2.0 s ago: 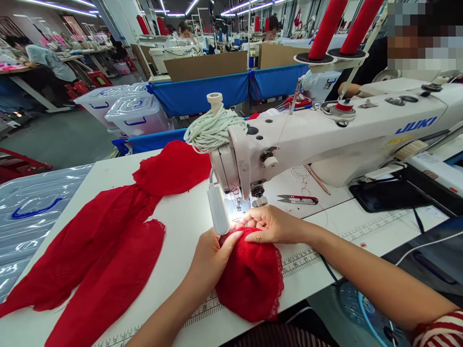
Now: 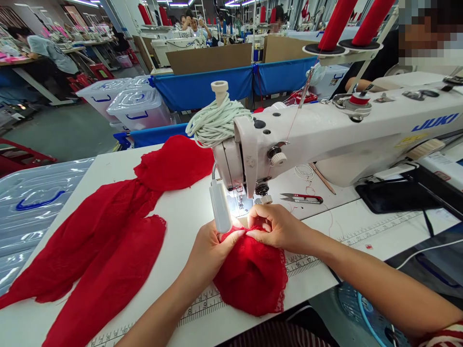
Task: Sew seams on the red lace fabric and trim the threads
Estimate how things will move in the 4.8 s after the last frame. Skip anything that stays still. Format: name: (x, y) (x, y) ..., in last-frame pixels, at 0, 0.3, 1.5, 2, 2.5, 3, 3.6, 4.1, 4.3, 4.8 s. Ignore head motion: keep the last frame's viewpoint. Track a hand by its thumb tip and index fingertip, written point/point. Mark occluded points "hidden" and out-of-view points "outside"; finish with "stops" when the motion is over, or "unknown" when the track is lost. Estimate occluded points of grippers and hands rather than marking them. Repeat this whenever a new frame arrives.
red lace fabric piece: (252, 271) (252, 270) (249, 251) (255, 252) stops
left hand: (245, 230)/(235, 242) (241, 234)/(229, 243) (234, 207)/(230, 211) (244, 236)/(245, 219) (243, 237)/(243, 216) (243, 235)/(243, 215) (245, 233)/(245, 216) stops
right hand: (252, 233)/(255, 232) (256, 231)/(254, 234) (260, 218)/(255, 222) (260, 216)/(251, 218) (260, 216)/(249, 215) (257, 214)/(249, 213) (256, 213)/(251, 214) (256, 214)/(251, 214) (256, 214)/(249, 212) (256, 214)/(249, 209)

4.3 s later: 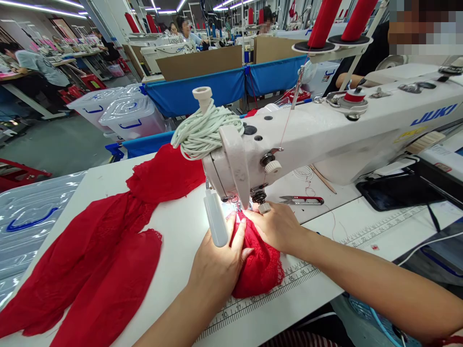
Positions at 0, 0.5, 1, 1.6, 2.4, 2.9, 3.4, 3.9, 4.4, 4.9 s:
left hand: (245, 241)/(245, 221) (246, 241)/(247, 222) (251, 243)/(250, 223) (259, 253)/(245, 223) (258, 257)/(244, 221) (256, 257)/(245, 223) unknown
right hand: (256, 220)/(249, 218) (256, 221)/(248, 215) (254, 220)/(247, 213) (254, 219)/(247, 211) (251, 216)/(256, 218) (256, 218)/(263, 219) (255, 217)/(256, 218) (261, 220)/(257, 228) stops

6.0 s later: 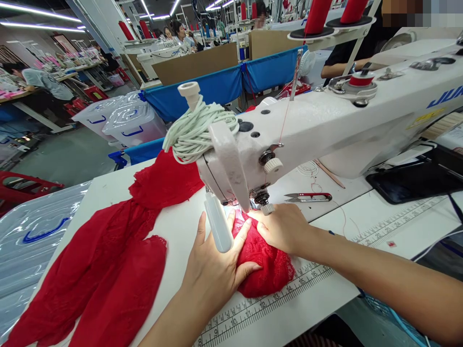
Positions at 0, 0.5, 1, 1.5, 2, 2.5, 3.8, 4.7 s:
right hand: (264, 223)/(261, 227) (264, 224)/(260, 227) (264, 223)/(259, 225) (263, 220)/(259, 225) (263, 219)/(267, 229) (264, 217)/(266, 224) (256, 224)/(257, 212) (264, 225)/(273, 231)

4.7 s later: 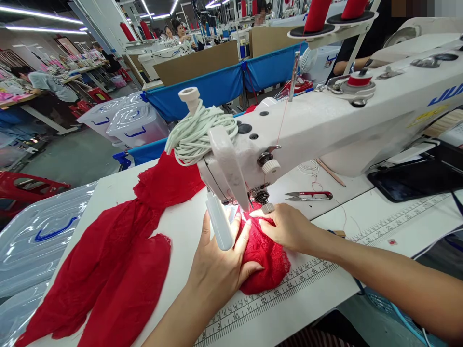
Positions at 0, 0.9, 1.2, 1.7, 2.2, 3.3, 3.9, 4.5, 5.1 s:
red lace fabric piece: (263, 254) (263, 252) (263, 252) (263, 251) (262, 250) (263, 250) (262, 247) (261, 245) (259, 243)
left hand: (260, 262)/(250, 223) (258, 261)/(251, 224) (255, 262)/(250, 224) (257, 260)/(249, 222) (256, 259)/(248, 221) (258, 259)/(247, 222) (256, 255)/(247, 221) (254, 252)/(247, 223) (250, 247)/(246, 220)
right hand: (265, 223)/(273, 229) (271, 225)/(267, 236) (271, 225)/(272, 232) (271, 224)/(276, 228) (268, 221)/(269, 232) (271, 221)/(276, 225) (269, 218)/(271, 226) (270, 217)/(274, 220) (269, 214)/(274, 216)

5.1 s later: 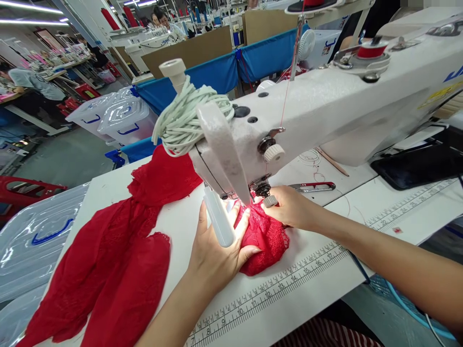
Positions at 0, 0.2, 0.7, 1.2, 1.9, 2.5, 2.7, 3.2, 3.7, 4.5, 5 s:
red lace fabric piece: (261, 237) (262, 236) (262, 235) (261, 235) (261, 234) (262, 237) (265, 248) (254, 301) (259, 280) (258, 278) (256, 271)
left hand: (252, 242)/(247, 214) (250, 240)/(246, 213) (252, 242)/(247, 213) (254, 245)/(248, 213) (259, 249)/(250, 214) (259, 249)/(250, 217) (264, 258)/(249, 226) (250, 243)/(225, 282) (252, 246)/(235, 254) (248, 239)/(243, 238) (244, 233)/(242, 232)
right hand: (270, 208)/(276, 210) (267, 209)/(268, 210) (267, 192)/(277, 200) (269, 187)/(280, 199) (268, 186)/(277, 200) (261, 202)/(261, 200) (270, 212)/(278, 220) (258, 282)/(246, 286) (257, 231)/(259, 231) (256, 252)/(254, 254) (261, 265)/(266, 266)

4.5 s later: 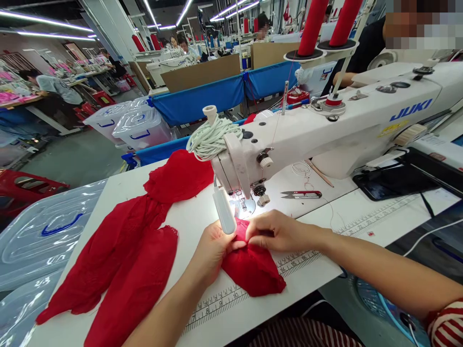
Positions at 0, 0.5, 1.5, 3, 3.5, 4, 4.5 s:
red lace fabric piece: (252, 259) (250, 254) (253, 244) (256, 258) stops
red and black thread snips: (302, 194) (302, 194) (302, 194) (297, 196) (278, 211) (256, 221) (263, 224)
left hand: (246, 228)/(242, 229) (243, 223)/(241, 224) (246, 225)/(247, 220) (248, 229)/(248, 226) (247, 230)/(248, 224) (248, 231)/(251, 220) (249, 233)/(250, 227)
right hand: (252, 239)/(250, 242) (255, 250)/(259, 254) (257, 229)/(259, 233) (303, 211)/(300, 207) (286, 213)/(280, 213) (259, 223)/(256, 217) (262, 233)/(256, 220)

